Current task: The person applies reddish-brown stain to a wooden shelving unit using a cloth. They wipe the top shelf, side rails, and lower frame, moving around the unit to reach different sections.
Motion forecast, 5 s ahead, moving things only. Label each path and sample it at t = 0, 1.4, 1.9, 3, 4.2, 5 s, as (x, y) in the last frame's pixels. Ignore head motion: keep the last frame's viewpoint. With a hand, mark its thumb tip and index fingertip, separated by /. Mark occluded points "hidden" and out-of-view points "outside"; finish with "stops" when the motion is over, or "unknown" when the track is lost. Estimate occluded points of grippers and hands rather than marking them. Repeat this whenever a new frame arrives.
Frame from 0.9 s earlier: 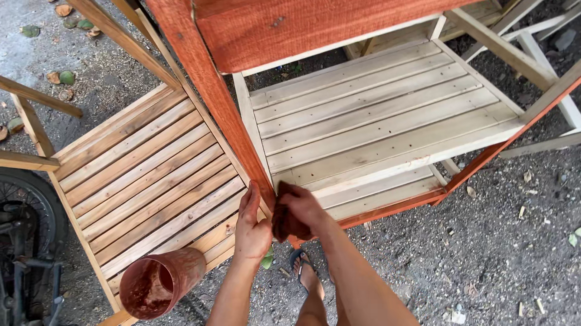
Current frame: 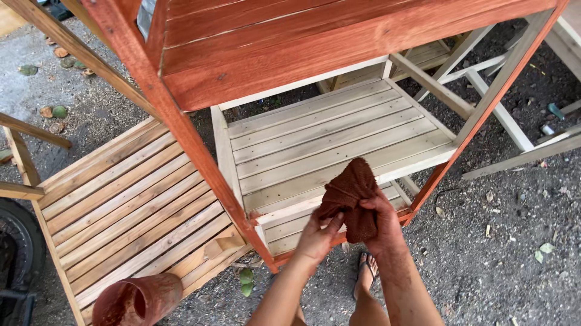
reddish-brown stained cloth: (351, 198) (431, 138) (467, 90) (502, 58) (495, 37) (486, 65)
left hand: (348, 203)/(325, 190) (435, 118)/(407, 113) (470, 60)/(453, 59) (497, 29)/(484, 30) (505, 37)/(485, 34) (493, 70)/(480, 63)
right hand: (362, 203)/(355, 176) (449, 117)/(435, 119) (540, 53)/(524, 56) (491, 93)/(482, 89) (472, 101)/(464, 99) (485, 112)/(476, 110)

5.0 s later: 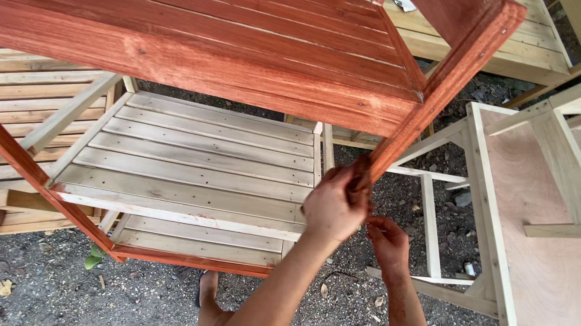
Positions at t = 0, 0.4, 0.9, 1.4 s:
reddish-brown stained cloth: (359, 185) (365, 190) (334, 215) (365, 166)
left hand: (360, 194)/(357, 179) (370, 181)/(361, 174) (342, 202)/(335, 194) (372, 158)/(363, 144)
right hand: (370, 229)/(366, 221) (364, 230)/(361, 222) (358, 226)/(354, 217) (362, 229)/(359, 221)

